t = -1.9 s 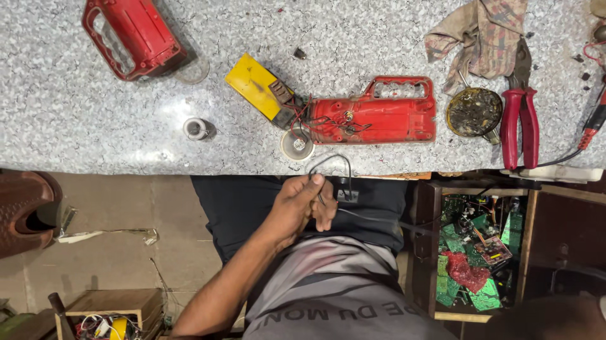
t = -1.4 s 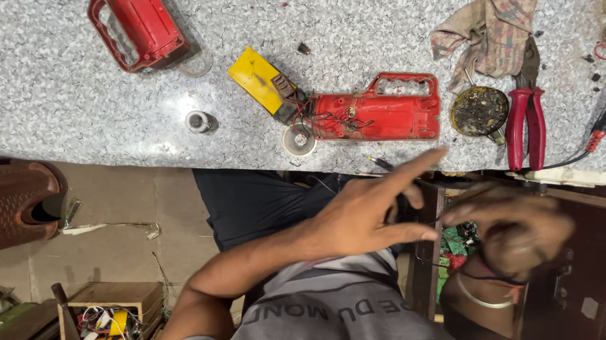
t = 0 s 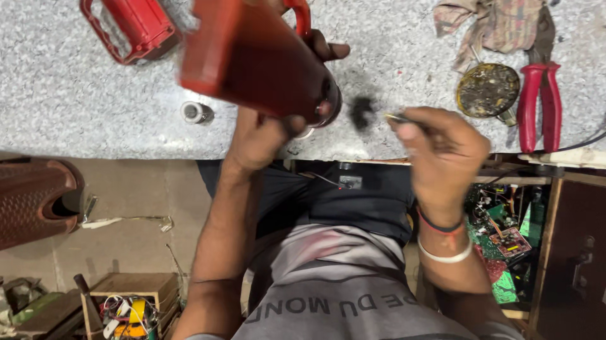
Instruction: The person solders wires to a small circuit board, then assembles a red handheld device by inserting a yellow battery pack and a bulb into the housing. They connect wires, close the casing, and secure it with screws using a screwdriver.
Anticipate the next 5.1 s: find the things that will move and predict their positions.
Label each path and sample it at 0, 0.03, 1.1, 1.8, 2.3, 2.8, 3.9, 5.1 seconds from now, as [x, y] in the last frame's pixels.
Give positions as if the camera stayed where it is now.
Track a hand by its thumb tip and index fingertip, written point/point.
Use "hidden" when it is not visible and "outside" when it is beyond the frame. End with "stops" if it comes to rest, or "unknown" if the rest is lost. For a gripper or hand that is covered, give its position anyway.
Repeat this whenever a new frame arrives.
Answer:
red housing half with wiring: [260, 61] [248, 58] [190, 91] [387, 98] [380, 35] [346, 30] [372, 26] [318, 30]
yellow battery pack: [244, 68] [244, 68] [244, 68] [244, 68] [244, 68] [232, 69] [229, 83] [229, 83]
black charging cable: [407, 120] [395, 119] [308, 150] [335, 134] [352, 123] stops
left hand: [313, 118]/[311, 29] [298, 123]/[302, 31] [211, 146]/[229, 32] [366, 122]/[346, 41] [241, 106]/[209, 43] [211, 93]/[213, 42] [301, 62]/[303, 51] [265, 7]/outside
right hand: [402, 124]/[409, 117] [387, 124]/[395, 115] [352, 89]/[342, 67] [374, 153]/[465, 32] [467, 58]/[491, 10] [360, 70]/[353, 36] [393, 49]/[397, 22] [274, 32]/[288, 14]

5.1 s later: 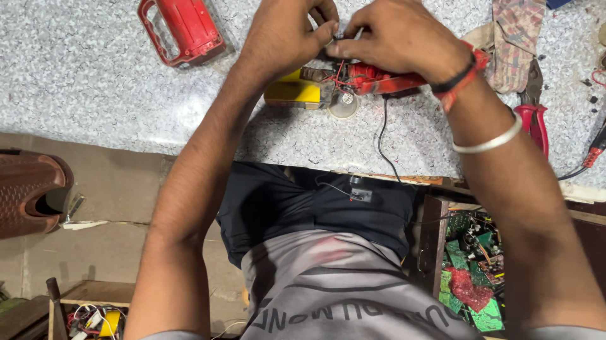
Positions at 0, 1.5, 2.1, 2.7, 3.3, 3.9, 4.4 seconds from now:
red housing half with wiring: [402, 80] [402, 80] [402, 80] [402, 80] [402, 80] [398, 41] [392, 69]
yellow battery pack: [295, 90] [295, 90] [295, 90] [295, 90] [293, 83] [291, 76] [289, 75]
small circuit board with switch: [336, 40] [343, 51] [350, 40] [346, 45] [340, 48] [349, 54] [331, 40]
left hand: [333, 29]/[331, 22] [331, 63]/[345, 15] [345, 64]/[332, 32] [337, 57]/[335, 40] [339, 68]/[324, 41] [293, 95]/[288, 49] [301, 105]/[286, 51]
right hand: [338, 50]/[348, 37] [352, 68]/[351, 37] [352, 63]/[357, 29] [349, 68]/[355, 35] [342, 70]/[353, 37] [364, 83]/[379, 50] [396, 96]/[406, 82]

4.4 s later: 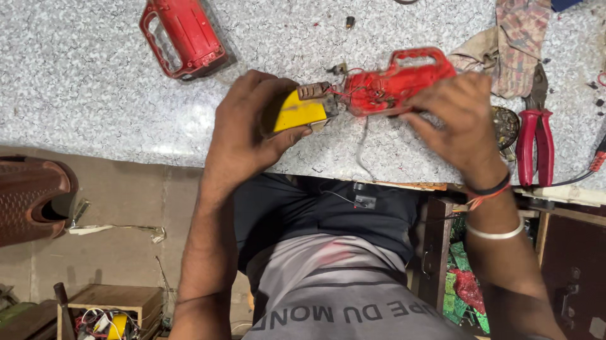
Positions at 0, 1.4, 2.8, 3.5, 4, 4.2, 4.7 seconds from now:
red housing half with wiring: [398, 87] [398, 114] [398, 114] [398, 114] [398, 114] [391, 88] [413, 92]
yellow battery pack: [298, 110] [285, 131] [378, 111] [437, 93] [446, 85] [448, 99] [451, 127]
bulb in silver reflector: [331, 106] [331, 106] [331, 106] [331, 106] [331, 106] [331, 106] [372, 140]
small circuit board with switch: [339, 70] [325, 79] hidden hidden hidden [406, 77] [406, 77]
left hand: [309, 133]/[294, 82] [299, 148]/[273, 126] [376, 113]/[419, 49] [445, 92]/[445, 59] unknown
right hand: [403, 117]/[413, 104] [329, 83]/[324, 74] [422, 135]/[470, 41] [457, 110]/[441, 58] [436, 119]/[453, 52] [435, 129]/[452, 78] [440, 147]/[463, 123]

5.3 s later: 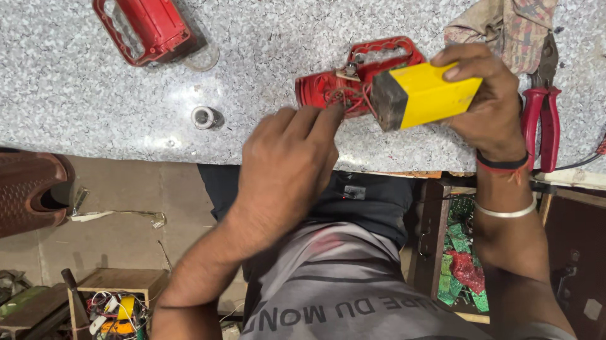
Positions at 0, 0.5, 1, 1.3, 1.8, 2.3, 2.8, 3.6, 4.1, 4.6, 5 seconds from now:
red housing half with wiring: [355, 85] [363, 91] [380, 87] [392, 86] [390, 85] [376, 81] [349, 89] [357, 84] stops
yellow battery pack: [426, 94] [418, 97] [406, 120] [405, 121] [404, 123] [411, 102] [406, 90] [390, 107] [382, 107] [385, 106] [393, 103]
bulb in silver reflector: [315, 128] [304, 110] [311, 121] [308, 126] [303, 134] [299, 141] stops
small circuit board with switch: [348, 73] [348, 73] [348, 73] [344, 77] [338, 83] [332, 89] [317, 77] [313, 50] [309, 49] [310, 46] [321, 51]
left hand: [328, 145]/[334, 110] [333, 121]/[329, 79] [325, 134]/[333, 93] [357, 123]/[362, 94] [348, 115]/[359, 90] [345, 98]/[358, 81] [333, 80]/[349, 63] [335, 59]/[348, 54] [333, 53]/[343, 47] [335, 54]/[345, 54] [335, 55]/[349, 59]
right hand: [420, 122]/[450, 77] [417, 120]/[438, 85] [411, 142]/[425, 108] [413, 140]/[420, 100] [415, 143]/[405, 112] [426, 122]/[415, 100] [415, 113]/[404, 79] [390, 131]/[390, 83] [377, 127]/[388, 89] [377, 128]/[387, 90] [385, 126]/[400, 83]

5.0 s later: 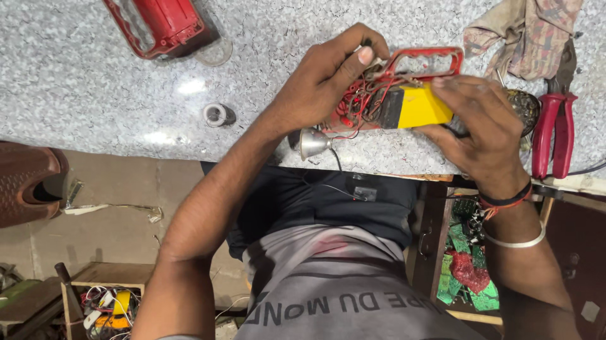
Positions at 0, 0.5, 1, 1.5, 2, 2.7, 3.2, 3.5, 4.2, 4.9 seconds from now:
red housing half with wiring: [388, 85] [394, 85] [397, 74] [394, 88] [365, 96] [358, 98] [358, 96] [359, 98] [362, 92] [363, 107]
yellow battery pack: [419, 106] [414, 115] [418, 107] [422, 104] [399, 110] stops
small circuit board with switch: [369, 52] [374, 69] [380, 55] [387, 73] [382, 73] [372, 79] [370, 79] [374, 78] [378, 71] [382, 70]
left hand: [369, 55]/[380, 59] [373, 58]/[389, 67] [378, 46]/[387, 47] [386, 58]/[401, 14] [372, 47]/[393, 17] [368, 44]/[385, 21] [368, 51]/[385, 18] [373, 93]/[390, 58] [379, 85]/[376, 79] [380, 84]/[387, 71]
right hand: [412, 131]/[433, 86] [419, 112]/[416, 86] [442, 90]/[430, 77] [418, 80]/[425, 62] [395, 82]/[402, 75] [378, 93]/[388, 87] [377, 89]/[387, 81] [375, 93]/[383, 74] [379, 54]/[379, 41] [409, 62]/[380, 53]

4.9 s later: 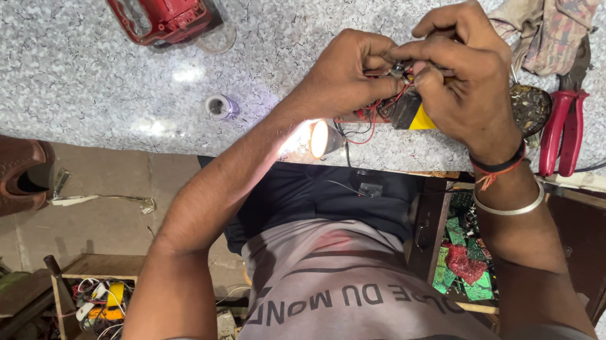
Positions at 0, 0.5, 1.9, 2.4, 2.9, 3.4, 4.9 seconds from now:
red housing half with wiring: [379, 109] [410, 80] [388, 71] [400, 75] [419, 76] stops
yellow battery pack: [415, 113] [415, 113] [433, 82] [427, 96] [440, 84] [442, 93] [451, 93]
bulb in silver reflector: [325, 139] [325, 139] [366, 69] [360, 76] [364, 77] stops
small circuit board with switch: [401, 71] [404, 56] [409, 49] stops
left hand: [399, 86]/[407, 72] [397, 74]/[415, 42] [355, 107]/[350, 31] [377, 98]/[370, 51] [382, 98]/[374, 54] [387, 98]/[377, 50] [384, 97]/[368, 35]
right hand: [434, 65]/[404, 55] [381, 140]/[375, 124] [381, 92]/[386, 69] [385, 101]/[396, 70] [395, 109]/[410, 97] [399, 118]/[414, 107] [420, 81]/[432, 59]

